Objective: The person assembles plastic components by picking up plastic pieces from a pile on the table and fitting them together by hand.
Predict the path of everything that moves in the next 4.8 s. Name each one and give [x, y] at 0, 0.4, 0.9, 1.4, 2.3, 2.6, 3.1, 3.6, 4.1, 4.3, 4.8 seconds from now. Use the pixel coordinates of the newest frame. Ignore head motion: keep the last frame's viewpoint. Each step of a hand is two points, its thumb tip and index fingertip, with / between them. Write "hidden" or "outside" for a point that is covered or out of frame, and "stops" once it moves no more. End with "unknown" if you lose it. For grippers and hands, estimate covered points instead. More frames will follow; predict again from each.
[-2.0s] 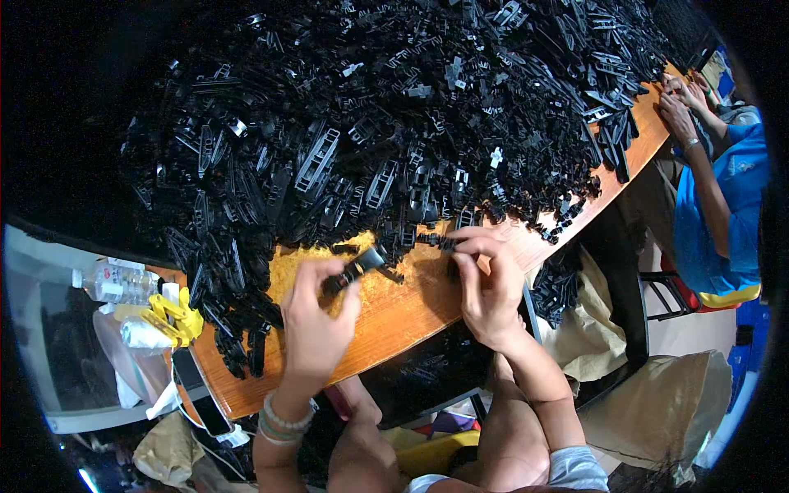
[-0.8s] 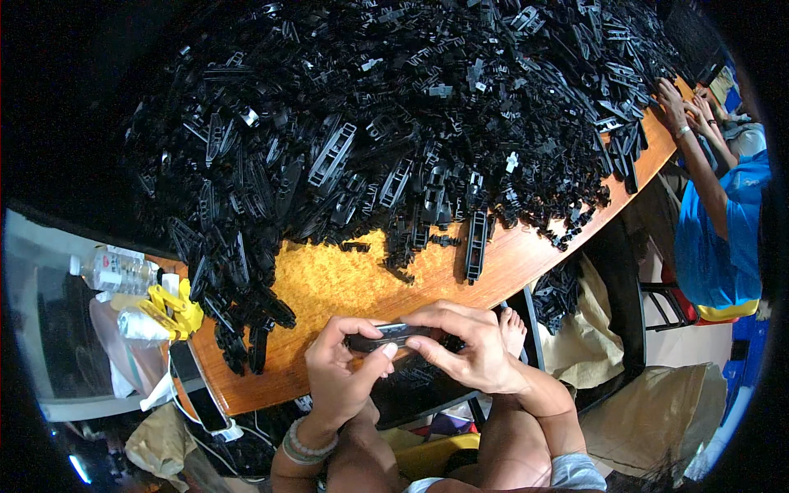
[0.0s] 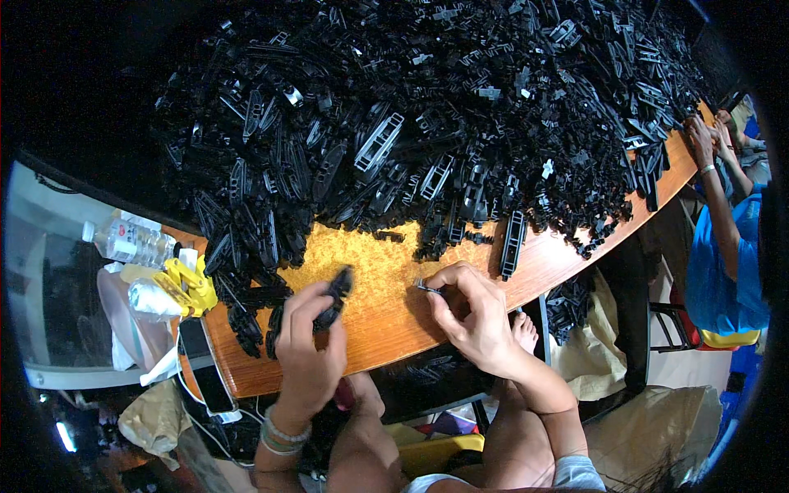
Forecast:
long black plastic shell: [333, 298] [405, 321] [402, 338] hidden hidden hidden hidden hidden hidden hidden hidden
long black plastic shell: [274, 335] [274, 335] [274, 335] [291, 332] [395, 327] [382, 336] [393, 359] hidden hidden hidden hidden
long black plastic shell: hidden [268, 296] [268, 296] [268, 296] [268, 296] [268, 296] [268, 296] [296, 307] [386, 325] [391, 326] [393, 352]
small black plastic clip: [425, 286] [423, 316] [413, 331] hidden hidden hidden hidden hidden hidden hidden hidden
small black plastic clip: [388, 237] [388, 237] [388, 237] [387, 235] [403, 323] [395, 332] hidden hidden hidden hidden hidden
small black plastic clip: hidden hidden hidden hidden hidden hidden hidden [435, 227] [404, 319] [405, 321] hidden
left hand: [332, 313]/[327, 296] [407, 332]/[399, 311] [405, 348]/[397, 327] [296, 335]/[282, 332] [409, 334]/[395, 291] [405, 343]/[398, 319] [388, 368]/[396, 348] [295, 324]/[285, 304] [392, 333]/[377, 313] [397, 336]/[384, 316] [371, 345]/[375, 340]
right hand: [431, 291]/[432, 279] [438, 314]/[436, 301] [428, 342]/[422, 318] [409, 253]/[406, 239] [418, 322]/[413, 306] [417, 340]/[412, 320] [421, 365]/[414, 345] [451, 244]/[443, 220] [422, 315]/[424, 306] [423, 323]/[427, 311] [419, 358]/[410, 340]

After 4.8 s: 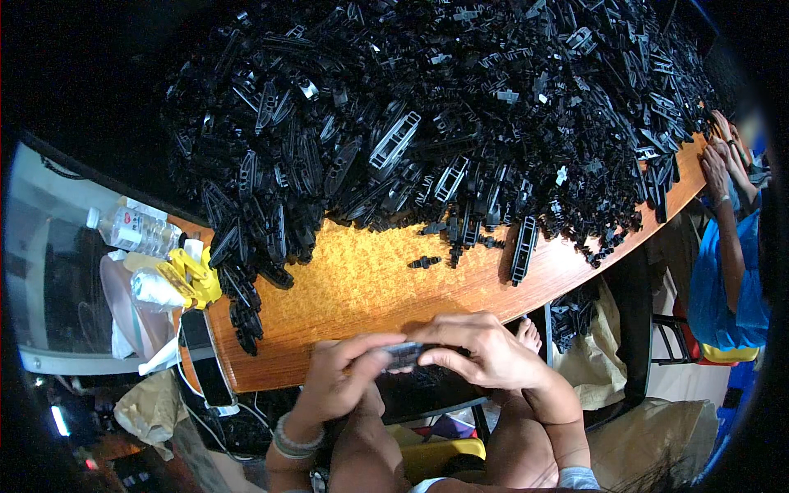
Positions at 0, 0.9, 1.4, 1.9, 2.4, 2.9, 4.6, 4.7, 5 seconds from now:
long black plastic shell: [276, 275] [387, 307] [415, 327] [398, 334] hidden hidden hidden hidden hidden
long black plastic shell: hidden hidden hidden hidden [260, 257] [372, 297] hidden hidden hidden
small black plastic clip: [424, 263] [421, 299] [424, 325] [413, 326] hidden hidden hidden hidden hidden
left hand: [376, 348]/[380, 343] [380, 321]/[362, 293] [418, 331]/[408, 293] [400, 342]/[397, 316] [273, 251]/[247, 235] [379, 312]/[358, 305] [313, 242]/[286, 210] [314, 249]/[289, 216] [338, 292]/[311, 256]
right hand: [424, 363]/[416, 344] [436, 304]/[428, 286] [435, 323]/[434, 308] [423, 339]/[424, 312] [450, 287]/[444, 270] [420, 276]/[426, 267] [437, 259]/[442, 242] [437, 263]/[441, 245] [447, 265]/[446, 233]

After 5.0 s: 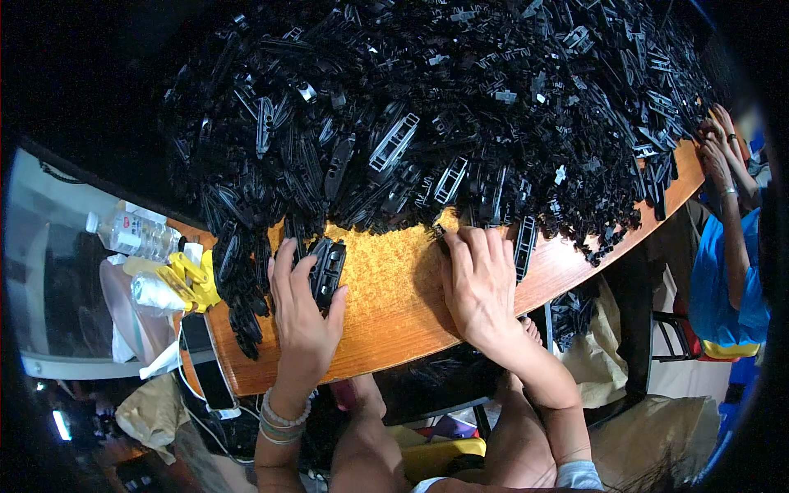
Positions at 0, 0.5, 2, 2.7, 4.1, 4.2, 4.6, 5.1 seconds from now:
long black plastic shell: [330, 274] [355, 282] hidden hidden hidden hidden hidden hidden
long black plastic shell: hidden hidden [331, 291] [411, 327] hidden hidden hidden hidden
long black plastic shell: hidden hidden [316, 239] [316, 239] [316, 239] [332, 236] [348, 270] [404, 300]
small black plastic clip: hidden [434, 240] [433, 241] [419, 301] hidden hidden hidden hidden
small black plastic clip: hidden hidden hidden [472, 255] [472, 255] [472, 255] [458, 270] [438, 289]
left hand: [340, 291]/[313, 256] [354, 301]/[334, 291] [333, 304]/[315, 296] [402, 326]/[396, 304] [356, 307]/[357, 291] [322, 263]/[314, 238] [343, 278]/[333, 260] [403, 317]/[401, 289]
right hand: [448, 263]/[447, 232] [451, 278]/[451, 261] [451, 252]/[451, 235] [436, 312]/[435, 296] [448, 344]/[438, 324] [461, 297]/[461, 276] [452, 273]/[452, 252] [456, 293]/[449, 275]

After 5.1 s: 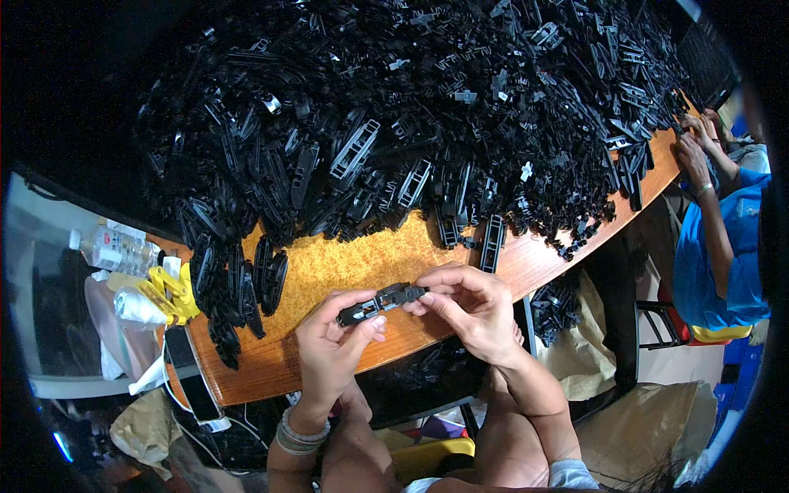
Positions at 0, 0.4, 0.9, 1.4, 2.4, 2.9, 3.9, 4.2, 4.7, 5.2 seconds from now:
long black plastic shell: [372, 306] [388, 325] [375, 326] [434, 361] hidden hidden hidden hidden hidden hidden
long black plastic shell: [492, 245] [492, 245] [492, 245] [492, 245] [436, 294] [446, 309] [462, 314] hidden hidden hidden
long black plastic shell: hidden hidden hidden hidden [449, 229] [449, 229] [449, 229] [444, 229] [427, 271] [433, 300]
small black plastic clip: [406, 293] [400, 304] [390, 322] hidden hidden hidden hidden hidden hidden hidden
small black plastic clip: hidden hidden hidden hidden [490, 240] [451, 305] hidden hidden hidden hidden
small black plastic clip: hidden hidden hidden hidden [472, 248] [472, 248] [472, 248] [472, 248] [462, 261] [452, 296]
left hand: [375, 322]/[371, 294] [387, 329]/[387, 299] [392, 336]/[387, 314] [416, 317]/[422, 306] [437, 305]/[434, 277] [447, 316]/[442, 294] [446, 320]/[449, 303] [437, 244]/[418, 236] [419, 287]/[400, 244] [436, 311]/[429, 287]
right hand: [425, 296]/[417, 279] [415, 307]/[409, 293] [409, 322]/[407, 305] [447, 359]/[442, 340] [496, 249]/[500, 239] [466, 301]/[470, 293] [470, 320]/[469, 299] [466, 290]/[464, 280] [462, 262]/[457, 243] [455, 299]/[455, 284]

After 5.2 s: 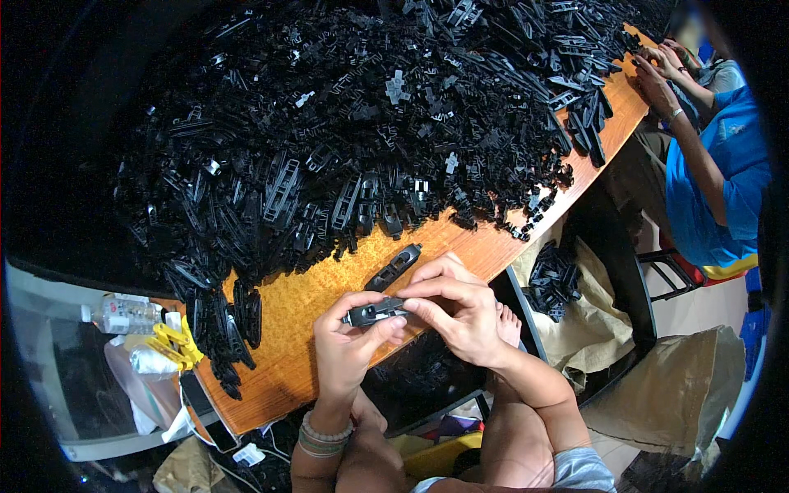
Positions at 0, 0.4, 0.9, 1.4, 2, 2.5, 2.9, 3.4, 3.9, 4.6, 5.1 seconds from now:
long black plastic shell: [375, 312] [389, 321] hidden hidden hidden hidden hidden hidden hidden hidden hidden
long black plastic shell: [392, 269] [392, 269] [394, 269] [385, 291] [397, 310] hidden hidden hidden hidden hidden hidden
long black plastic shell: hidden hidden hidden hidden hidden [364, 220] [358, 243] [376, 301] [381, 322] hidden hidden
long black plastic shell: [345, 203] [345, 203] [345, 203] [345, 203] [345, 203] [345, 203] [345, 203] [345, 203] [345, 203] [349, 206] [362, 275]
small black plastic clip: [390, 306] [405, 312] hidden hidden hidden hidden hidden hidden hidden hidden hidden
small black plastic clip: hidden hidden [458, 221] [435, 257] [409, 302] hidden hidden hidden hidden hidden hidden
small black plastic clip: hidden hidden hidden hidden hidden hidden [415, 231] [392, 296] [397, 314] hidden hidden
small black plastic clip: hidden hidden hidden hidden hidden hidden hidden [372, 273] [372, 273] [384, 277] [393, 279]
left hand: [394, 320]/[384, 297] [388, 328]/[386, 310] [392, 286]/[378, 267] [389, 298]/[376, 288] [396, 318]/[393, 301] [369, 224]/[352, 216] [359, 257]/[341, 253] [391, 312]/[375, 286] [379, 329]/[379, 315] [345, 223]/[329, 216] [373, 295]/[357, 271]
right hand: [406, 306]/[401, 292] [412, 326]/[405, 304] [463, 236]/[464, 221] [447, 261]/[441, 248] [418, 312]/[414, 292] [413, 231]/[401, 217] [433, 231]/[425, 222] [407, 299]/[407, 288] [404, 330]/[399, 305] [382, 278]/[379, 264] [408, 280]/[400, 268]

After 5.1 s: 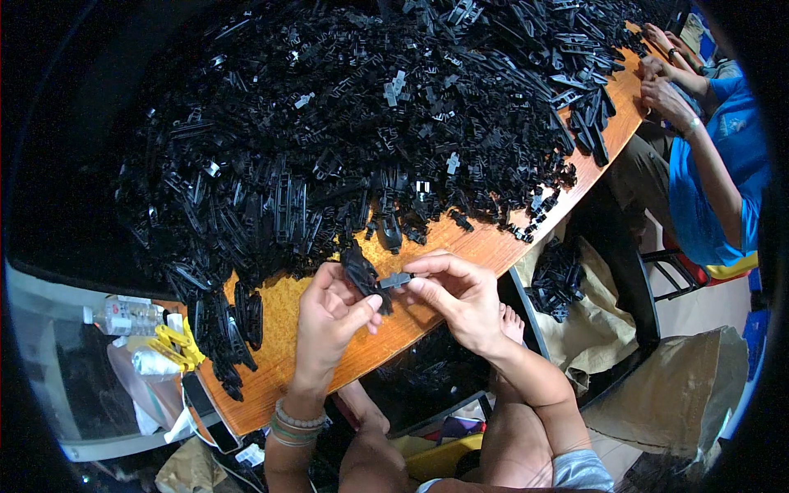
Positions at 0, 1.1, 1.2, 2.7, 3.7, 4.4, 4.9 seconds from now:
long black plastic shell: [365, 276] [373, 319] [374, 316] hidden hidden hidden hidden
long black plastic shell: hidden hidden hidden hidden [297, 219] [352, 325] [395, 337]
small black plastic clip: [396, 281] [389, 312] [393, 307] hidden hidden hidden hidden
small black plastic clip: hidden hidden hidden [344, 272] hidden [367, 317] hidden
left hand: [376, 297]/[359, 272] [384, 326]/[382, 303] [379, 325]/[375, 301] [358, 318]/[354, 295] [300, 231]/[283, 232] [362, 332]/[357, 314] [385, 329]/[382, 316]
right hand: [411, 282]/[403, 269] [407, 310]/[405, 299] [402, 319]/[397, 303] [386, 313]/[381, 297] [359, 288]/[354, 272] [382, 318]/[376, 304] [417, 334]/[406, 320]

